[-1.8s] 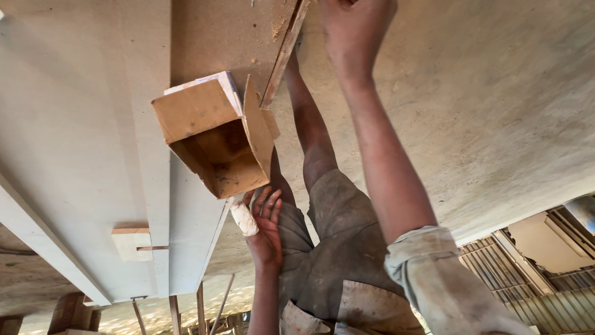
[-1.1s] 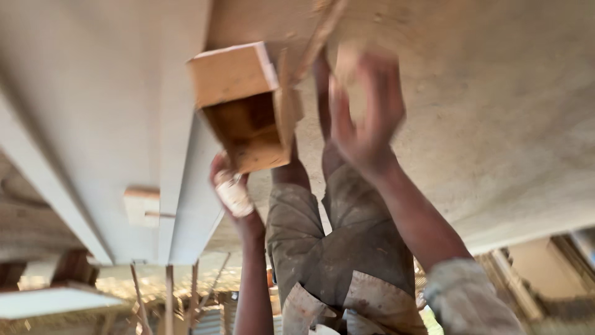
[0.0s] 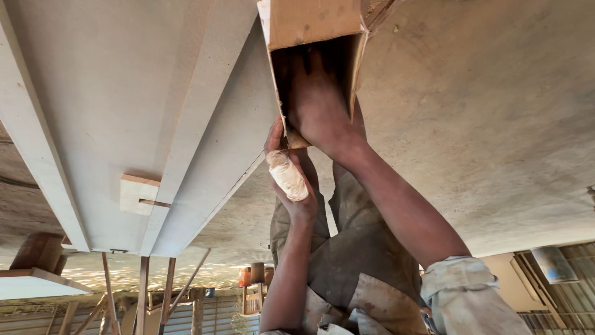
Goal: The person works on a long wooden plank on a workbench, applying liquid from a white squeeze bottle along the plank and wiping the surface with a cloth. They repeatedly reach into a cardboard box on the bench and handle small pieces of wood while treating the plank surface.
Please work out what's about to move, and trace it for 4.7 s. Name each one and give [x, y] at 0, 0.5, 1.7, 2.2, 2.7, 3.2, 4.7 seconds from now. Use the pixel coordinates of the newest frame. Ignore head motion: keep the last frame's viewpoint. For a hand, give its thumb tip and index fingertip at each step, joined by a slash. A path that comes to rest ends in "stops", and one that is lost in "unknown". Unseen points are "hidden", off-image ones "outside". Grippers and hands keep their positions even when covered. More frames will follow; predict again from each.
open cardboard adhesive box: [314, 58] [326, 43] [271, 76] stops
handful of sawdust: hidden hidden [420, 18] [391, 9] [361, 1] outside outside
left hand: [295, 152]/[278, 121] [280, 154]/[269, 116] [319, 191]/[321, 173] [319, 189]/[322, 171] [321, 186]/[323, 168] [399, 54]/[370, 2] [354, 164]/[332, 128]
right hand: [292, 102]/[293, 61] [281, 108]/[285, 96] [418, 33]/[424, 4] [418, 31]/[435, 2] [383, 3]/outside [443, 40]/[422, 4] [360, 60]/outside

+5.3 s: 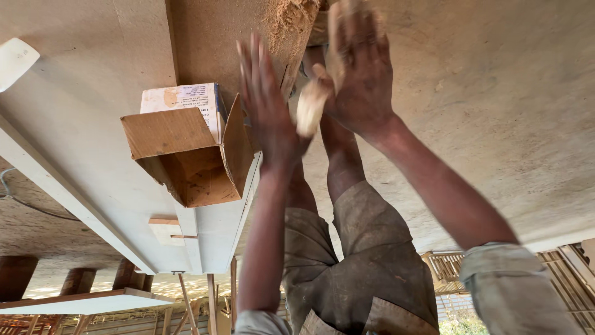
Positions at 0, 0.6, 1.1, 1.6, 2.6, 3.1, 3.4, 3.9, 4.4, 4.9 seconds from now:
handful of sawdust: [294, 14] [273, 1] outside [281, 6] [282, 23] stops
left hand: [325, 90]/[267, 51] [314, 60]/[317, 9] [322, 56]/[265, 0] [310, 65]/outside [317, 211]/[305, 181] [312, 212]/[304, 187] [307, 211]/[300, 188] [307, 209]/[302, 188] [310, 214]/[305, 199] [313, 211]/[307, 186]
right hand: [310, 71]/[339, 13] [355, 69]/[392, 29] [311, 77]/[346, 25] [359, 67]/[399, 26] unknown

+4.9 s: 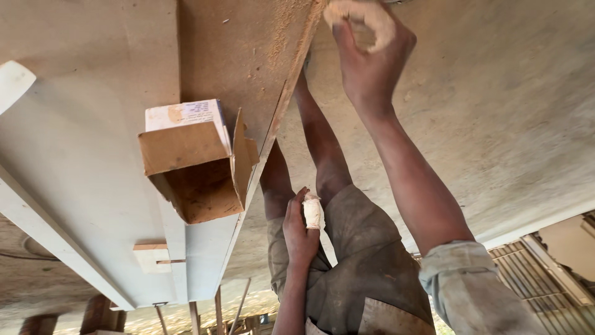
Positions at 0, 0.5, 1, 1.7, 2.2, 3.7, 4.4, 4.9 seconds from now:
handful of sawdust: [282, 28] [282, 28] [282, 28] hidden hidden [295, 77] hidden hidden
left hand: [311, 211]/[304, 188] [314, 211]/[309, 186] [314, 206]/[309, 183] [303, 206]/[297, 185] [285, 214]/[281, 197] [279, 212]/[278, 194] [271, 213]/[275, 196] [237, 247]/[226, 227]
right hand: [332, 21]/[333, 12] [322, 41]/outside [341, 25]/outside [331, 52]/outside [224, 171]/[224, 168] [291, 114]/[305, 79] [320, 89]/[344, 29] [267, 191]/[255, 172]

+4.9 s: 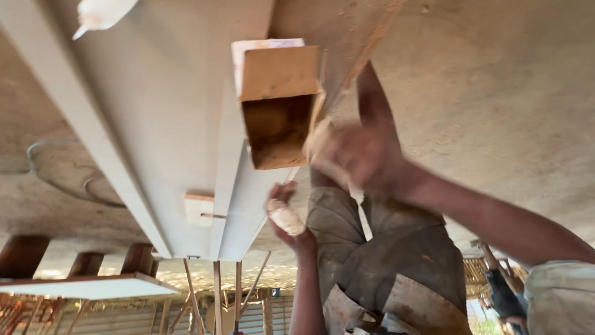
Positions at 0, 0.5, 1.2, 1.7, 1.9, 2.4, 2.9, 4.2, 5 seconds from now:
open cardboard adhesive box: [277, 102] [277, 94] [157, 157] [183, 162] stops
handful of sawdust: hidden hidden [348, 67] outside outside outside outside outside outside
left hand: [291, 205]/[281, 184] [262, 166]/[257, 132] [172, 216]/[181, 185] [230, 210]/[213, 197] [249, 213]/[221, 203] [325, 201]/[304, 177] [327, 200]/[319, 173] [321, 201]/[316, 176] [323, 204]/[318, 180]
right hand: [331, 150]/[323, 127] [278, 135]/[275, 121] [348, 75]/[344, 67] outside [394, 0]/outside outside outside outside outside

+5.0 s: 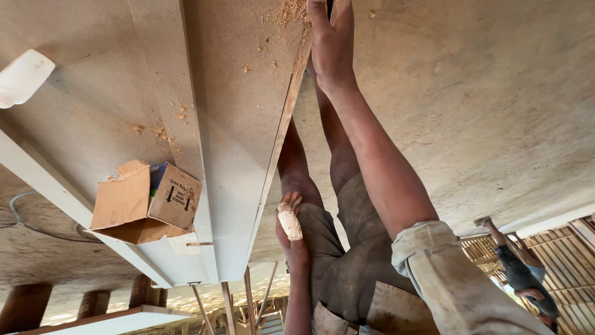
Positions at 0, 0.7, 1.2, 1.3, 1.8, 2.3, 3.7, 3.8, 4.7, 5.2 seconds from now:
handful of sawdust: [293, 11] [293, 11] [294, 8] [294, 8] [296, 13] outside outside outside outside outside
left hand: [294, 219]/[289, 195] [293, 218]/[287, 193] [291, 215]/[286, 191] [291, 216]/[287, 192] [291, 216]/[288, 191] [326, 193]/[317, 178] [297, 208]/[295, 189] stops
right hand: [313, 1]/outside outside [332, 14]/outside [323, 21]/outside [315, 22]/[326, 1] [208, 216]/[182, 219] outside outside outside outside

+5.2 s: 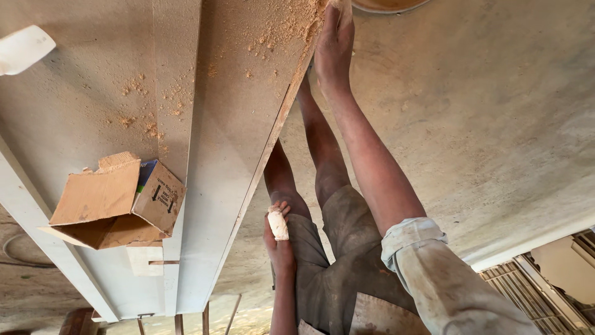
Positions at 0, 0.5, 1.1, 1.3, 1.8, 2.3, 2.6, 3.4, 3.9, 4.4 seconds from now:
handful of sawdust: [299, 22] [313, 17] [288, 29] [292, 24] [292, 25] [284, 28] [284, 28] hidden hidden hidden
left hand: [280, 223]/[278, 201] [279, 221]/[277, 201] [274, 222]/[272, 202] [273, 221]/[271, 200] [269, 221]/[268, 202] [267, 221]/[271, 202] [270, 221]/[272, 201] [272, 222]/[273, 199] [179, 262]/[181, 234] [245, 237]/[244, 204]
right hand: [332, 9]/outside [296, 8]/outside [318, 8]/outside [327, 9]/outside [312, 30]/outside unknown

